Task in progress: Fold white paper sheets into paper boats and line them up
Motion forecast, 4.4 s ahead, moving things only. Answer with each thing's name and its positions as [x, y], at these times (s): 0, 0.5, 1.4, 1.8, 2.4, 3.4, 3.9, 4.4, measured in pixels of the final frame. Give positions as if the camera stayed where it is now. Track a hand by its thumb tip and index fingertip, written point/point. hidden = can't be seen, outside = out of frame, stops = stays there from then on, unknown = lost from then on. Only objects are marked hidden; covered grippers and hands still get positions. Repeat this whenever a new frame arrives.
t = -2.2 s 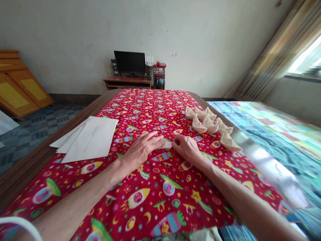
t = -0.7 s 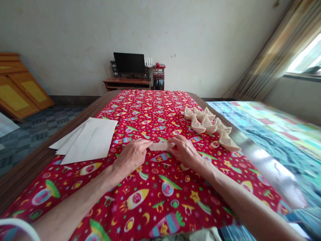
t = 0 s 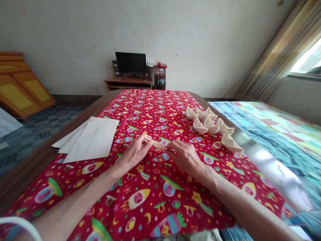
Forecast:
folded white paper boat: [159, 145] [161, 148] [161, 153] [162, 154] [160, 148] [238, 136] [234, 137] [231, 141]
left hand: [153, 141]/[152, 139] [154, 142]/[154, 145] [158, 148]/[161, 140] [161, 152]/[161, 140] [165, 149]/[164, 146] [162, 154]/[164, 151] [162, 155]/[163, 155] [162, 156]/[164, 156]
right hand: [167, 150]/[168, 151] [169, 149]/[168, 154] [165, 147]/[166, 154] [169, 152]/[170, 157] [165, 154]/[161, 153] [238, 131]/[234, 131] [235, 134]/[234, 134] [232, 137]/[234, 144]

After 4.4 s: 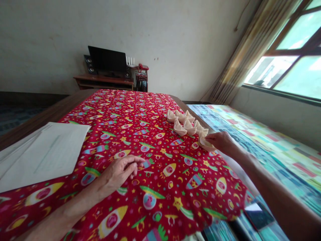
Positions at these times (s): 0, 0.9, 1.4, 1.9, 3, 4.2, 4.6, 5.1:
white paper sheet: hidden hidden [56, 146] [58, 149] [114, 152] [141, 157] [142, 150] [142, 149]
left hand: [141, 164]/[145, 163] [138, 164]/[144, 162] [80, 165]/[80, 148] [72, 166]/[72, 155] [131, 169]/[129, 172] [125, 176]/[131, 169] [126, 154]/[120, 163] [128, 149]/[127, 141]
right hand: [207, 137]/[209, 144] [192, 142]/[192, 147] [153, 157]/[159, 162] [153, 157]/[159, 163] [155, 157]/[152, 154] [162, 166]/[157, 168] [158, 150]/[162, 157] [157, 147]/[160, 153]

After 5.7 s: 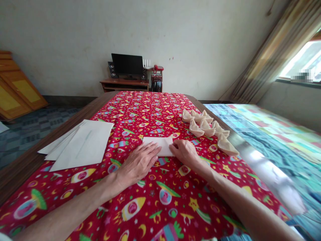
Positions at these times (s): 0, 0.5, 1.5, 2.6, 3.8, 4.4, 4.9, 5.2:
white paper sheet: [159, 147] [159, 147] [158, 146] [158, 147] [157, 155] [158, 150] stops
left hand: [157, 158]/[162, 148] [157, 158]/[163, 149] [159, 165]/[168, 157] [138, 165]/[147, 156] [146, 161]/[152, 161] [148, 154]/[145, 159] [150, 148]/[144, 155] [150, 148]/[150, 140]
right hand: [172, 145]/[174, 151] [173, 145]/[174, 150] [174, 144]/[175, 146] [170, 167]/[167, 157] [170, 160]/[166, 160] [170, 156]/[171, 161] [170, 151]/[173, 156] [170, 151]/[173, 155]

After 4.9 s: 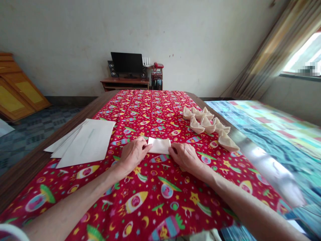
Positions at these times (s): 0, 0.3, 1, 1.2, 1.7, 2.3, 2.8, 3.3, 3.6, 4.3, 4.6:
left hand: [151, 145]/[145, 152] [151, 145]/[151, 138] [161, 161]/[168, 151] [161, 161]/[168, 152] [154, 164]/[161, 154] [148, 156]/[153, 149] [148, 155]/[157, 143] [150, 156]/[158, 143] [155, 161]/[158, 160] [154, 153]/[150, 158] [153, 153]/[150, 157]
right hand: [171, 148]/[174, 152] [171, 147]/[174, 152] [171, 147]/[173, 152] [170, 148]/[171, 150] [170, 160]/[167, 161] [171, 152]/[172, 153] [168, 154]/[172, 156] [169, 152]/[171, 156] [167, 156]/[168, 159] [168, 155]/[170, 155] [169, 155]/[169, 155]

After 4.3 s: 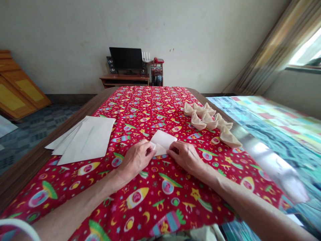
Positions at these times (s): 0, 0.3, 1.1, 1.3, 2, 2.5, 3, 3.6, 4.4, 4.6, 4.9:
white paper sheet: [162, 143] [162, 142] [162, 143] [162, 142] [161, 144] [163, 142] [160, 149] [159, 147] [157, 147] stops
left hand: [155, 150]/[151, 154] [154, 150]/[151, 153] [150, 158]/[164, 152] [148, 160]/[162, 153] [139, 165]/[153, 158] [154, 155]/[160, 151] [149, 151]/[159, 149] [140, 162]/[157, 151] [141, 165]/[157, 153] [140, 170]/[156, 157] [142, 167]/[156, 159]
right hand: [169, 152]/[171, 152] [169, 152]/[170, 152] [173, 157]/[169, 156] [173, 158]/[170, 157] [173, 158]/[169, 157] [179, 145]/[172, 140] [165, 165]/[166, 166] [165, 157]/[166, 161] [162, 151]/[167, 154] stops

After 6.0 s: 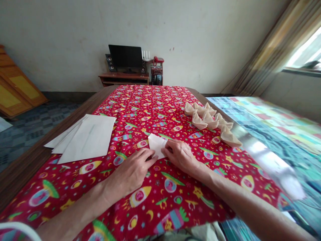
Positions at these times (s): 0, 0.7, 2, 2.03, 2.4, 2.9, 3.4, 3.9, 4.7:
left hand: [147, 164]/[160, 158] [157, 145]/[155, 144] [148, 162]/[161, 154] [147, 164]/[161, 154] [147, 164]/[161, 155] [148, 164]/[161, 156] [139, 167]/[156, 163] [157, 147]/[164, 141] [158, 148]/[164, 134]
right hand: [164, 150]/[167, 151] [164, 150]/[169, 153] [164, 149]/[167, 151] [164, 149]/[167, 151] [164, 149]/[168, 152] [163, 163]/[156, 159] [172, 166]/[165, 161] [167, 154]/[171, 155] [170, 153]/[174, 147]

